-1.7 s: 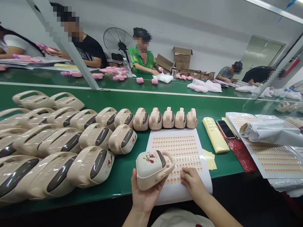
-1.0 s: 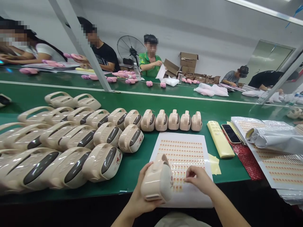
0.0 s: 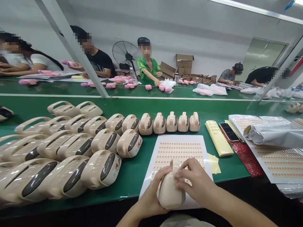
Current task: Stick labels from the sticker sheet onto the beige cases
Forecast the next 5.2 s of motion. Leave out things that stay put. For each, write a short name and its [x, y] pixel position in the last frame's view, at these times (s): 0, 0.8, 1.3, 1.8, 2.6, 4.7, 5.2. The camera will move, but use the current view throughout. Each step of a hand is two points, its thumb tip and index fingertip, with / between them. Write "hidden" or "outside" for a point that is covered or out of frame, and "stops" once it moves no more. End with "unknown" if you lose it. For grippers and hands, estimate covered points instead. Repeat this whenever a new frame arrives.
beige case with handle: [171, 187] [182, 183] [176, 172] [171, 163] [176, 146] [198, 108] [201, 108]
left hand: [172, 207]/[170, 171] [184, 205]/[180, 171] unknown
right hand: [179, 182]/[174, 182] [191, 151]/[188, 146] [214, 131]/[215, 131] [215, 131]/[216, 131] [181, 142]/[184, 149] [197, 106]/[202, 102] [198, 118]/[203, 109]

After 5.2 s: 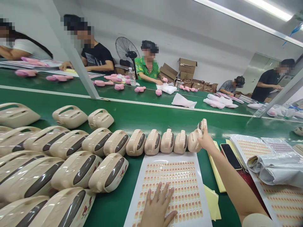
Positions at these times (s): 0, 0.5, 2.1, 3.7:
beige case with handle: [195, 141] [197, 143] [170, 195] [143, 102]
left hand: [172, 210]/[175, 189] [175, 204]/[175, 186] [154, 194]/[167, 181] [146, 113]/[146, 114]
right hand: [198, 138]/[204, 128] [204, 130]/[203, 131] [187, 181]/[183, 167] [201, 135]/[207, 129]

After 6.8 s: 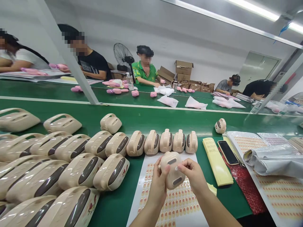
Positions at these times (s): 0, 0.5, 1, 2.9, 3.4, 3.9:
beige case with handle: [172, 170] [172, 170] [166, 193] [181, 182] [174, 180] [168, 178]
left hand: [168, 163]/[164, 157] [167, 162]/[163, 157] [162, 215]/[155, 181] unknown
right hand: [176, 166]/[179, 169] [181, 165]/[181, 171] [172, 165]/[168, 152] [195, 168]/[192, 153] [213, 146]/[214, 146] [215, 143]/[215, 148]

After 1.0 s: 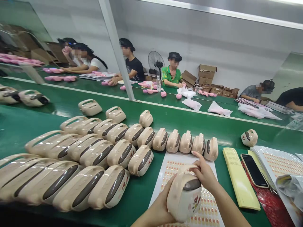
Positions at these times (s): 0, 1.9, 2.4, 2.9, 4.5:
beige case with handle: [185, 194] [199, 188] [192, 184] [186, 180] [207, 185]
right hand: [192, 168]/[189, 154] [215, 178]/[212, 160] [234, 159]/[235, 158] [238, 156]/[237, 161] [220, 177]/[216, 172]

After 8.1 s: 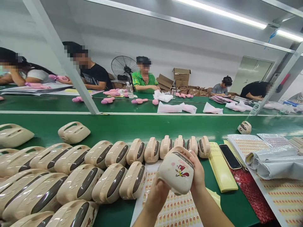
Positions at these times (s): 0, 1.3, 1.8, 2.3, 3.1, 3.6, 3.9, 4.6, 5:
beige case with handle: [177, 170] [173, 181] [167, 189] [130, 222] outside outside outside outside outside
left hand: [160, 180]/[164, 160] [171, 168]/[166, 163] [151, 182]/[157, 171] outside/[127, 205] unknown
right hand: [189, 156]/[190, 150] [177, 177]/[178, 180] [220, 146]/[220, 147] [213, 160]/[213, 155] outside outside outside outside outside

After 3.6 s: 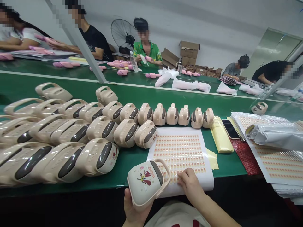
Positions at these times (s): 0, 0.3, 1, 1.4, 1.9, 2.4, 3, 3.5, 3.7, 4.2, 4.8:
beige case with handle: [147, 181] [151, 176] [161, 167] [160, 167] [163, 168] [164, 167] [163, 167] [165, 168] [164, 168] [169, 175] [171, 181]
left hand: [124, 188]/[135, 172] [134, 181]/[144, 164] [148, 168]/[157, 158] [148, 170]/[155, 158] [150, 167]/[162, 157] [151, 168]/[159, 159] [151, 168]/[157, 156] [151, 167]/[163, 158] [152, 166]/[161, 156] [165, 196]/[163, 158] [165, 198]/[172, 167]
right hand: [181, 181]/[175, 178] [179, 178]/[180, 179] [172, 167]/[175, 169] [173, 165]/[175, 168] [178, 169]/[179, 167] [174, 166]/[174, 169] [174, 166]/[176, 169] [179, 165]/[187, 160] [177, 167]/[185, 160] [187, 169]/[189, 158] [182, 175]/[175, 163]

